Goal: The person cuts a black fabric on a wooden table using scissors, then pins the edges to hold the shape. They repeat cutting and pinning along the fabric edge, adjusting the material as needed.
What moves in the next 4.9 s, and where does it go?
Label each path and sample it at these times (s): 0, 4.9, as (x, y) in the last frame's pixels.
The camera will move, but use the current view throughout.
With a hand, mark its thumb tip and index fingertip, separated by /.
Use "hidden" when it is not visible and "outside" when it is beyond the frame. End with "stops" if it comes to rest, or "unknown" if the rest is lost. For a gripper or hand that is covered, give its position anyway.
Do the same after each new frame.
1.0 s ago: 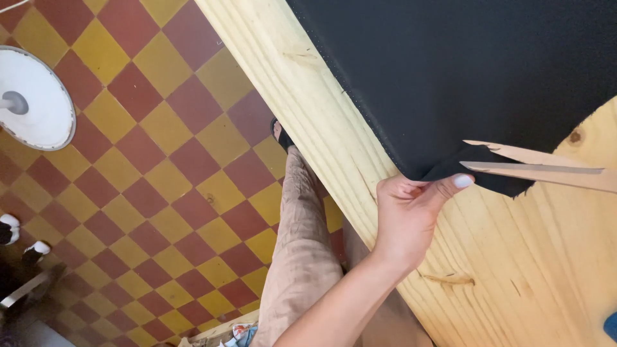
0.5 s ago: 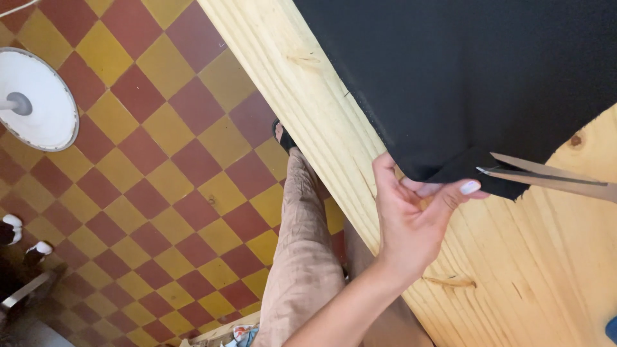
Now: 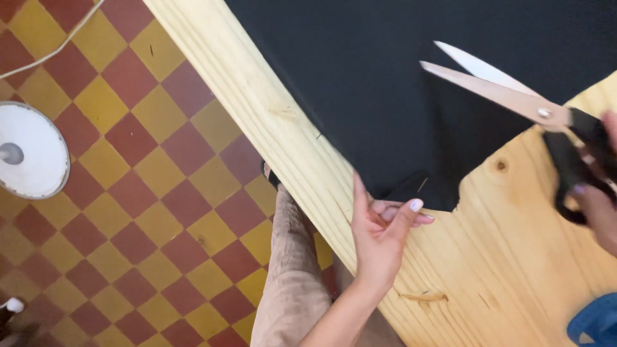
black fabric: (415, 87) (410, 99)
left hand: (414, 202)/(353, 170) (407, 156)/(400, 155)

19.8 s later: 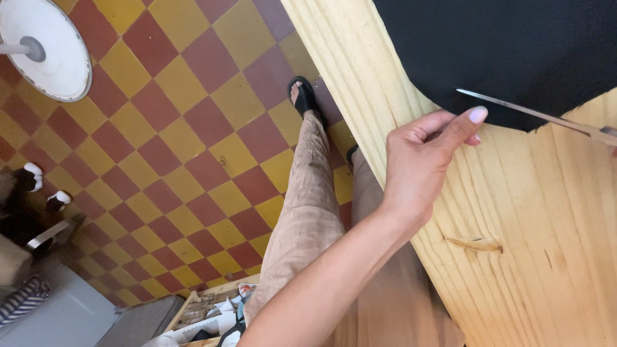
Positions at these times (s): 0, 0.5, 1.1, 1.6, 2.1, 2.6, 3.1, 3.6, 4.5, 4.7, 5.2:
black-handled scissors: hidden hidden (585, 215) (553, 227) (573, 230) stops
black fabric: (501, 56) (502, 56) outside outside outside outside outside outside outside outside (516, 2)
left hand: (482, 113)/(476, 130) (484, 112)/(478, 132) (478, 100)/(465, 133) (484, 113)/(470, 133) (475, 102)/(458, 122) (479, 105)/(460, 130) (477, 98)/(448, 139) (477, 95)/(440, 140) (492, 91)/(445, 117) (494, 90)/(441, 119) (485, 83)/(427, 120)

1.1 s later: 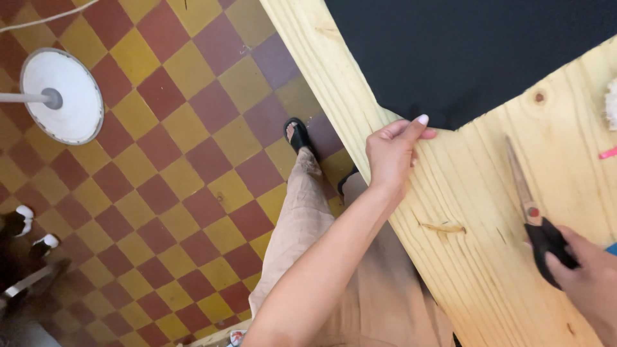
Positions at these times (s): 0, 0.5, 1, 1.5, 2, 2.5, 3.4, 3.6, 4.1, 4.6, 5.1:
black-handled scissors: (532, 212) (510, 224) (514, 213) stops
black fabric: (458, 53) (475, 41) (446, 32) (444, 44) (449, 47) (446, 50) (442, 53) stops
sewing pin: hidden hidden hidden hidden hidden (427, 129) (426, 123) (426, 125) (424, 128) (437, 113) (436, 112)
left hand: (425, 117)/(420, 139) (430, 125)/(423, 139) (424, 119)/(415, 133) (426, 120)/(417, 137) (423, 114)/(407, 141) (422, 111)/(402, 142) (432, 109)/(405, 128) (433, 108)/(402, 129) (426, 104)/(392, 130) (432, 107)/(413, 130) (429, 106)/(391, 135)
right hand: (549, 258)/(543, 229) (527, 261)/(539, 238) (424, 148)/(428, 138) (414, 145)/(417, 139) (414, 145)/(420, 136) (438, 120)/(439, 127) (421, 138)/(426, 130) (422, 138)/(427, 128) (425, 139)/(429, 131) (429, 131)/(435, 137) (431, 128)/(442, 125)

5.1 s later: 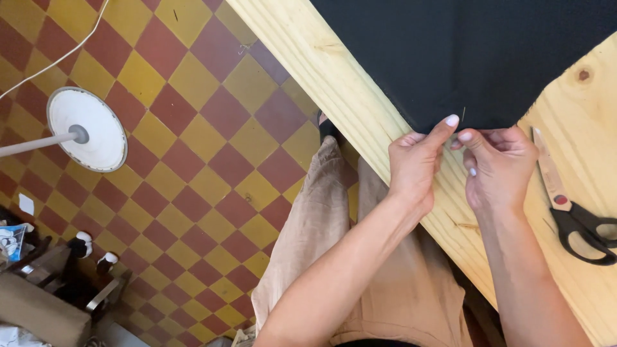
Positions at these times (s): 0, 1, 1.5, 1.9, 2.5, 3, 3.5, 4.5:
black-handled scissors: (562, 203) (562, 203) (562, 203) (562, 203) (563, 207) (600, 219) (593, 218) (593, 218)
black fabric: (463, 53) (458, 54) (473, 43) (481, 15) outside outside outside outside
sewing pin: (464, 115) (449, 112) stops
left hand: (456, 118)/(418, 153) (450, 123)/(430, 153) (434, 155)/(446, 132) (425, 154)/(442, 134) (427, 126)/(436, 95) (433, 125)/(439, 107) (427, 138)/(439, 125) (402, 133)/(416, 129)
right hand: (459, 129)/(472, 124) (532, 101)/(531, 128) (547, 53)/(554, 53) outside (543, 212)/(575, 197) (575, 226)/(616, 214) (462, 135)/(485, 125) (468, 126)/(487, 129)

